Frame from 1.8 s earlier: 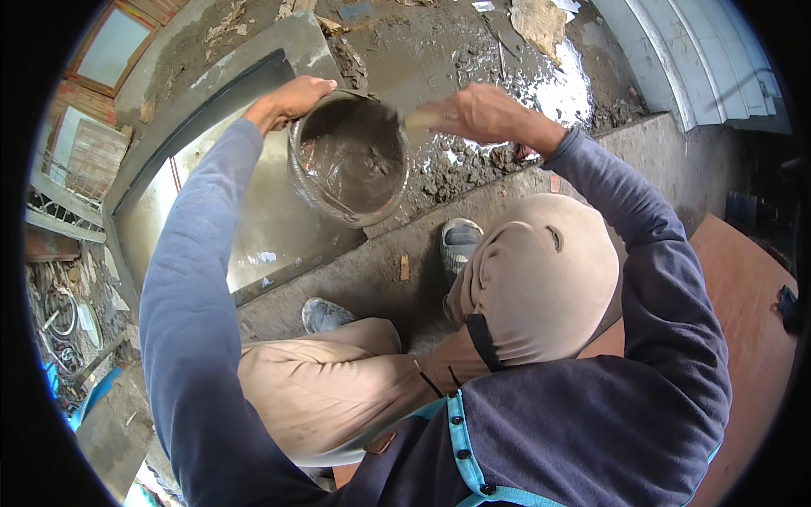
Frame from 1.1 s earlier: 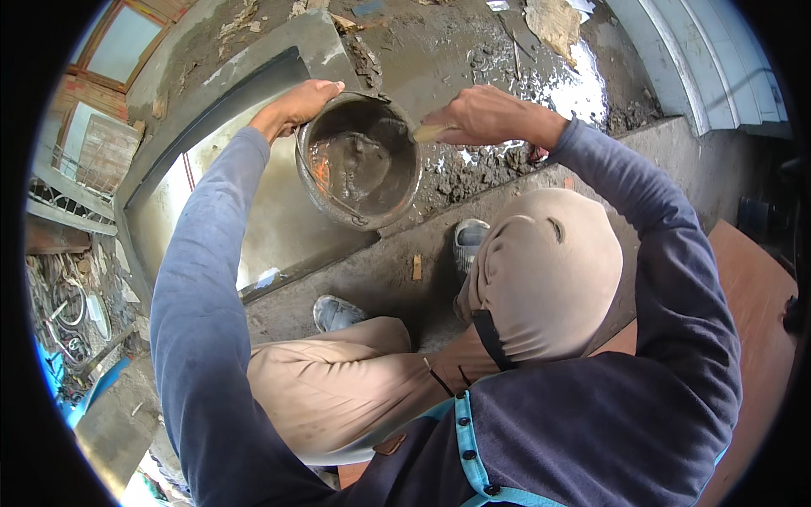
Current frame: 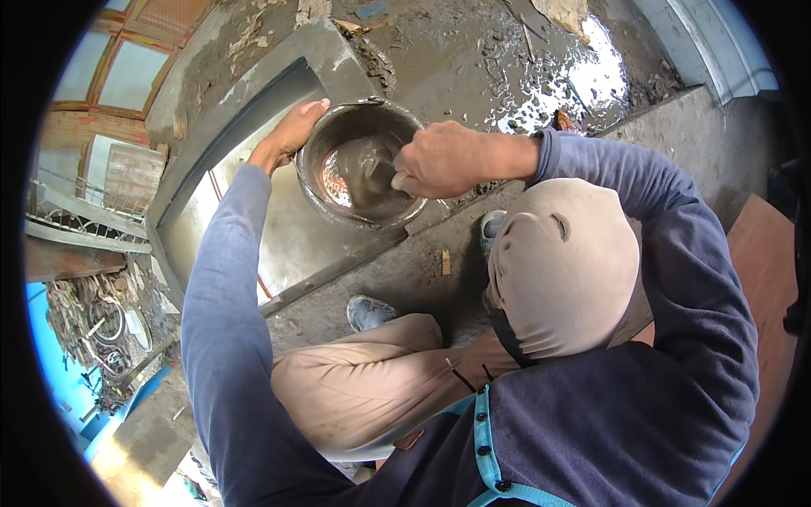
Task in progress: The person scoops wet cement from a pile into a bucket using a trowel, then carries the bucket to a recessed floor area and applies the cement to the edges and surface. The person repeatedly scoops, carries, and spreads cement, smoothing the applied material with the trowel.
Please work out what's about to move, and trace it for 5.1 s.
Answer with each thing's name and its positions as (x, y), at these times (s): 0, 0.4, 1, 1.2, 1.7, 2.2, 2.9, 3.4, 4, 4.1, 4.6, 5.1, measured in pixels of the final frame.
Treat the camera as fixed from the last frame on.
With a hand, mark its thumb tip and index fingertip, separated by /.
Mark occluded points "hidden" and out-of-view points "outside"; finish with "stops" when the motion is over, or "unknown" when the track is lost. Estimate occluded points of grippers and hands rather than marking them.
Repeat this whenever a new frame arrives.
dark plastic cement bucket: (362, 165) (360, 164) (360, 163) (361, 163) (371, 136) (424, 57) (419, 61) (500, 94) (474, 53) (474, 42) (504, 8) (440, 23)
wooden-handled pointed trowel: (390, 176) (380, 171) (383, 153) (360, 157) (409, 142) (454, 78) (521, 53) (600, 65) (511, 120) (502, 114) (506, 91) (523, 119)
left hand: (329, 100)/(336, 115) (319, 105)/(327, 117) (317, 107)/(325, 115) (319, 106)/(328, 116) (317, 85)/(331, 97) (373, 21)/(367, 39) (356, 39)/(369, 46) (450, 131)/(456, 126) (469, 51)/(451, 66) (475, 47)/(454, 58) (513, 61)/(490, 61) (351, 18)/(364, 33)
right hand: (412, 175)/(428, 169) (407, 178)/(399, 164) (409, 162)/(406, 148) (392, 158)/(374, 146) (437, 151)/(438, 144) (484, 79)/(478, 65) (559, 79)/(551, 71) (627, 98)/(620, 90) (535, 130)/(526, 126) (525, 125)/(517, 121) (523, 116)/(524, 104) (536, 145)/(541, 124)

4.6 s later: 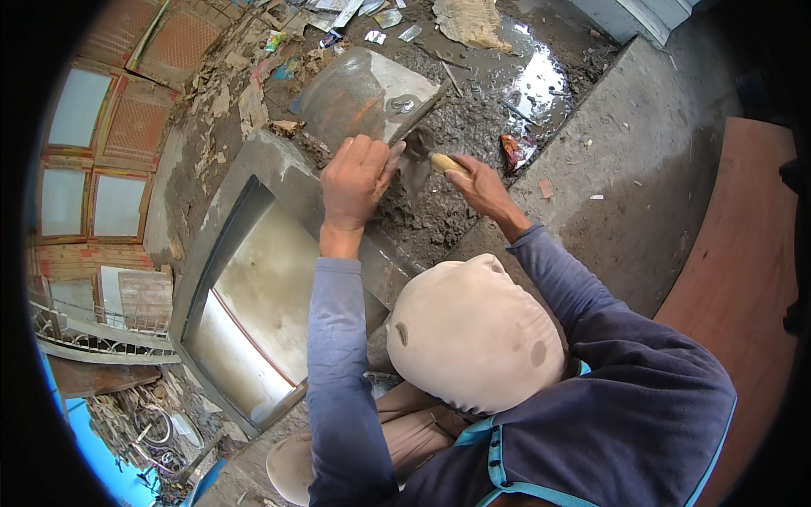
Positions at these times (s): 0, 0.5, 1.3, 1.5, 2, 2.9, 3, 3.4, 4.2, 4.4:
dark plastic cement bucket: (364, 104) (331, 131) (412, 208) stops
wooden-handled pointed trowel: (427, 155) (454, 173) (273, 215) (280, 266) (344, 294) (367, 275) (370, 273) (367, 281) (330, 257) (295, 262)
pointed trowel with yellowish wooden handle: hidden hidden hidden hidden hidden (392, 500) (397, 506) (339, 502) (285, 303) (288, 301)
left hand: (399, 146)/(376, 159) (261, 157)/(278, 161) (317, 257)/(308, 265) (279, 273)/(299, 275) (324, 280)/(330, 285) (384, 486)/(389, 491) (399, 486)/(404, 491) (355, 488)/(354, 492) (310, 303)/(298, 306) (308, 305)/(305, 308)
right hand: (450, 173)/(450, 158) (475, 192)/(473, 171) (312, 205)/(329, 206) (295, 273)/(310, 276) (323, 274)/(328, 272) (332, 267)/(339, 254) (339, 275)/(349, 262) (345, 274)/(347, 260) (344, 275)/(348, 266) (307, 280)/(314, 268)

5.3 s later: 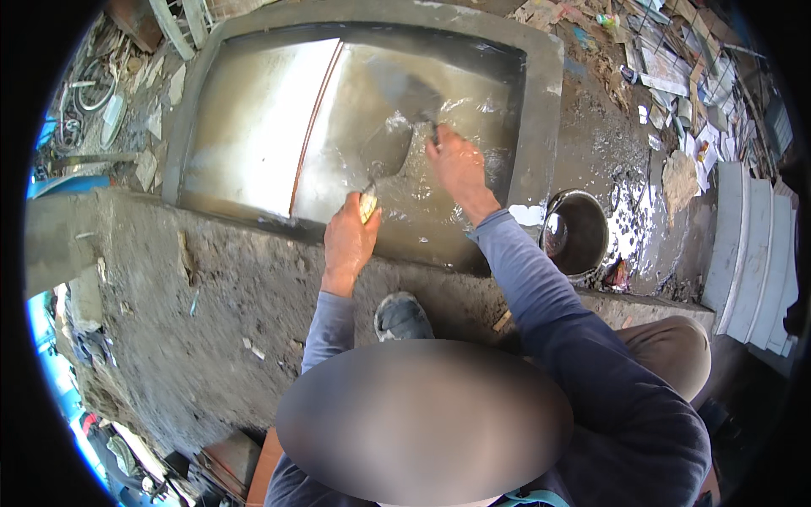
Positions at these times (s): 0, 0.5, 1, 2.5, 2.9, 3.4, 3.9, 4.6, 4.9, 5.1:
wooden-handled pointed trowel: (427, 114) (408, 137) (424, 149) (588, 180) (609, 182) (609, 177) (604, 180) (600, 172) (581, 193) (532, 183)
pointed trowel with yellowish wooden handle: (379, 175) (375, 175) (363, 193) (560, 180) (577, 173) (582, 176) (575, 177) (588, 173) (560, 150) (518, 141)
left hand: (379, 210)/(361, 198) (388, 207)/(369, 200) (351, 212)/(374, 201) (549, 172)/(559, 187) (564, 176)/(565, 189) (568, 190)/(558, 181) (561, 187)/(551, 182) (560, 191)/(552, 169) (546, 178)/(532, 164) (512, 175)/(494, 161)
right hand: (421, 155)/(430, 148) (412, 176)/(423, 169) (419, 184)/(426, 168) (575, 210)/(584, 221) (585, 207)/(593, 218) (586, 204)/(589, 217) (577, 213)/(580, 225) (575, 212)/(577, 217) (571, 197)/(553, 213) (529, 189)/(516, 203)

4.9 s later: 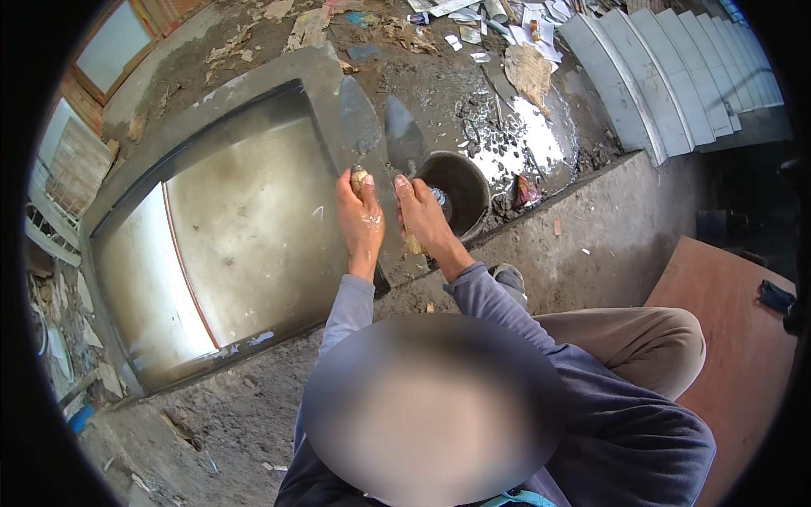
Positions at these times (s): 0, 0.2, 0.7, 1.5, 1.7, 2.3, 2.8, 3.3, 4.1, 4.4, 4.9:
wooden-handled pointed trowel: (408, 165) (362, 190) (325, 242) (303, 256) (290, 253) (281, 237) (300, 237) (341, 267) (319, 159) (335, 167) (407, 138)
pointed trowel with yellowish wooden handle: (359, 146) (321, 167) (313, 246) hidden hidden hidden hidden (338, 287) (289, 206) (315, 185) (396, 141)
left hand: (369, 177)/(354, 173) (341, 197)/(322, 195) (296, 241)/(307, 246) (273, 235)/(270, 239) (266, 237)/(264, 239) (263, 219)/(270, 220) (270, 225)/(279, 225) (307, 246)/(317, 253) (309, 230)/(304, 230) (334, 201)/(329, 205) (393, 173)/(379, 167)
right hand: (398, 177)/(398, 199) (361, 197)/(363, 215) (314, 237)/(326, 235) (307, 244)/(322, 233) (297, 253)/(309, 247) (294, 243)/(297, 256) (296, 215)/(301, 230) (318, 247)/(321, 229) (328, 201)/(346, 189) (346, 208)/(362, 193) (418, 181)/(428, 173)

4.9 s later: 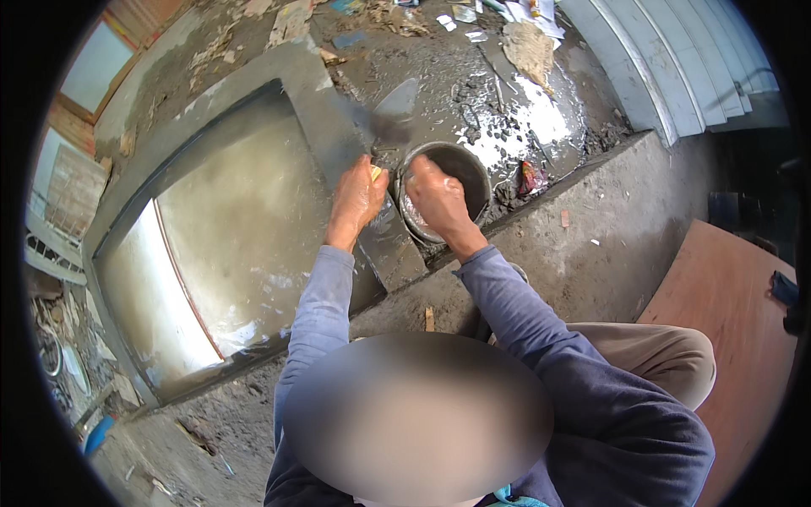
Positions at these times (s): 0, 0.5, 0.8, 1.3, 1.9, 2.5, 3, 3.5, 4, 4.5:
wooden-handled pointed trowel: (394, 134) (437, 126) (406, 137) (409, 138) (422, 122) (406, 133) (411, 132) (396, 130) (398, 140) (393, 147)
pointed trowel with yellowish wooden handle: (384, 137) (390, 149) (391, 157) (381, 153) (375, 141) (374, 150) (386, 149) (361, 167) (371, 169) (373, 164)
left hand: (383, 172)/(368, 166) (399, 168)/(388, 169) (401, 169)/(394, 172) (394, 169)/(384, 169) (387, 159)/(373, 156) (391, 165)/(378, 163) (399, 163)/(389, 166) (360, 167)/(375, 168) (369, 166)/(382, 175) (374, 166)/(381, 176)
right hand: (409, 180)/(420, 171) (425, 173)/(437, 162) (417, 177)/(430, 168) (420, 176)/(433, 166) (424, 170)/(435, 157) (419, 176)/(429, 164) (409, 181)/(419, 177) (412, 182)/(422, 170) (406, 194)/(417, 186) (401, 192)/(415, 183)

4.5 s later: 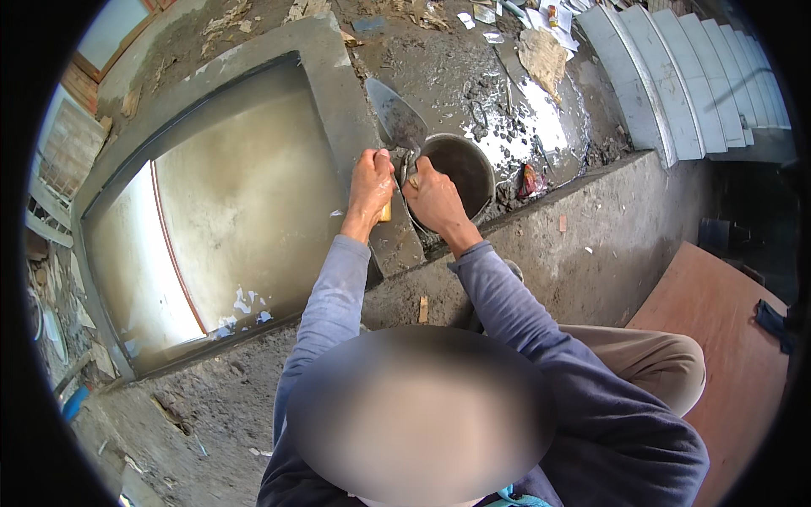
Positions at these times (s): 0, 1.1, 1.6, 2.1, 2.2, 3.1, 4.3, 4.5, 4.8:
wooden-handled pointed trowel: (407, 132) (417, 127) (405, 141) (322, 223) (329, 227) (329, 216) (322, 238) (313, 224) (331, 228)
pointed trowel with yellowish wooden handle: (383, 147) (385, 150) (337, 150) (303, 220) (302, 221) (312, 223) (311, 240) (302, 230) (317, 226)
left hand: (384, 149)/(390, 160) (388, 163)/(377, 153) (343, 176)/(331, 176) (300, 212)/(300, 218) (293, 210)/(290, 223) (295, 210)/(288, 212) (279, 212)/(278, 207) (288, 211)/(285, 208) (295, 211)/(290, 210)
right hand: (410, 178)/(424, 170) (424, 168)/(436, 163) (386, 179)/(399, 184) (306, 218)/(322, 215) (312, 224)/(322, 225) (321, 217)/(321, 213) (310, 246)/(313, 221) (303, 215)/(306, 214) (310, 207)/(315, 225)

